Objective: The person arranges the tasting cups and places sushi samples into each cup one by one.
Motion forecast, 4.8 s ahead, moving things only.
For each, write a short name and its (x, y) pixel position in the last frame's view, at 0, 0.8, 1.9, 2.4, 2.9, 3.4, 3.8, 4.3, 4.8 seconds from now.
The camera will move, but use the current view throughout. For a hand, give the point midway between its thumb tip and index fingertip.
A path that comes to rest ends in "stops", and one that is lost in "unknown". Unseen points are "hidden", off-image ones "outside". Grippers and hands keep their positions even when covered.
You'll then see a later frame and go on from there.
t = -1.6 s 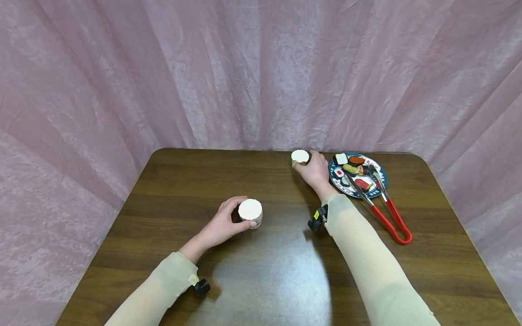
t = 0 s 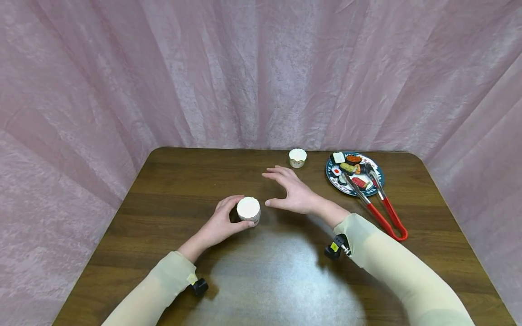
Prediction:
right hand: (262, 188) (248, 207) stops

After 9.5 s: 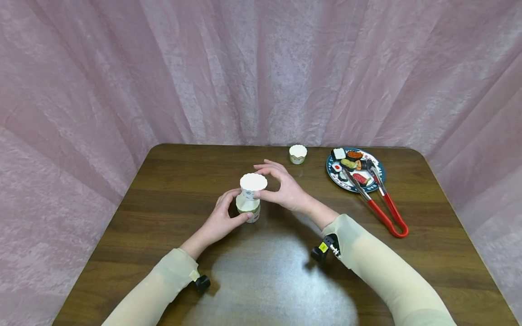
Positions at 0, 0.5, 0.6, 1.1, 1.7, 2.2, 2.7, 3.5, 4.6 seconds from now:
white patterned paper cup: (253, 186) (279, 177) (284, 175) (293, 173) (297, 172) stops
right hand: (254, 185) (278, 176) (283, 175) (293, 172) (297, 172) (299, 172) (296, 167) (260, 188) (244, 206)

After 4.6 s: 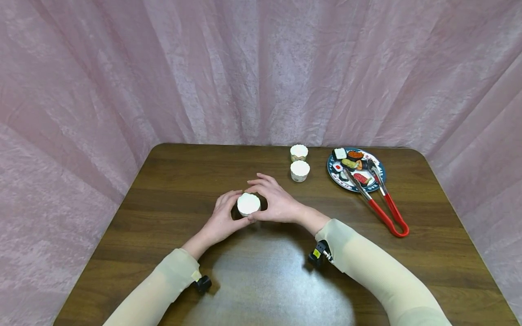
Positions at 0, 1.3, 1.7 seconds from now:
green patterned paper cup: (249, 206) (249, 202) (255, 191)
right hand: (245, 206) (247, 201) (252, 190)

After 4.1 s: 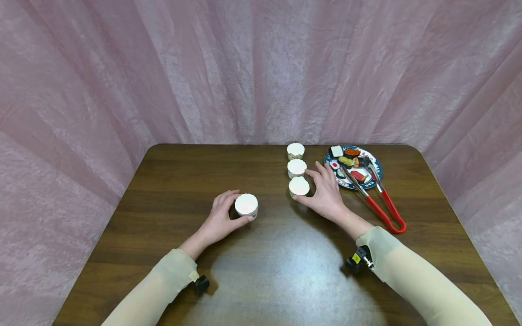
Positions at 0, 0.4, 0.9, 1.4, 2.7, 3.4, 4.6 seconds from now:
right hand: (297, 184) (295, 182) (282, 184) (263, 190) (250, 202) stops

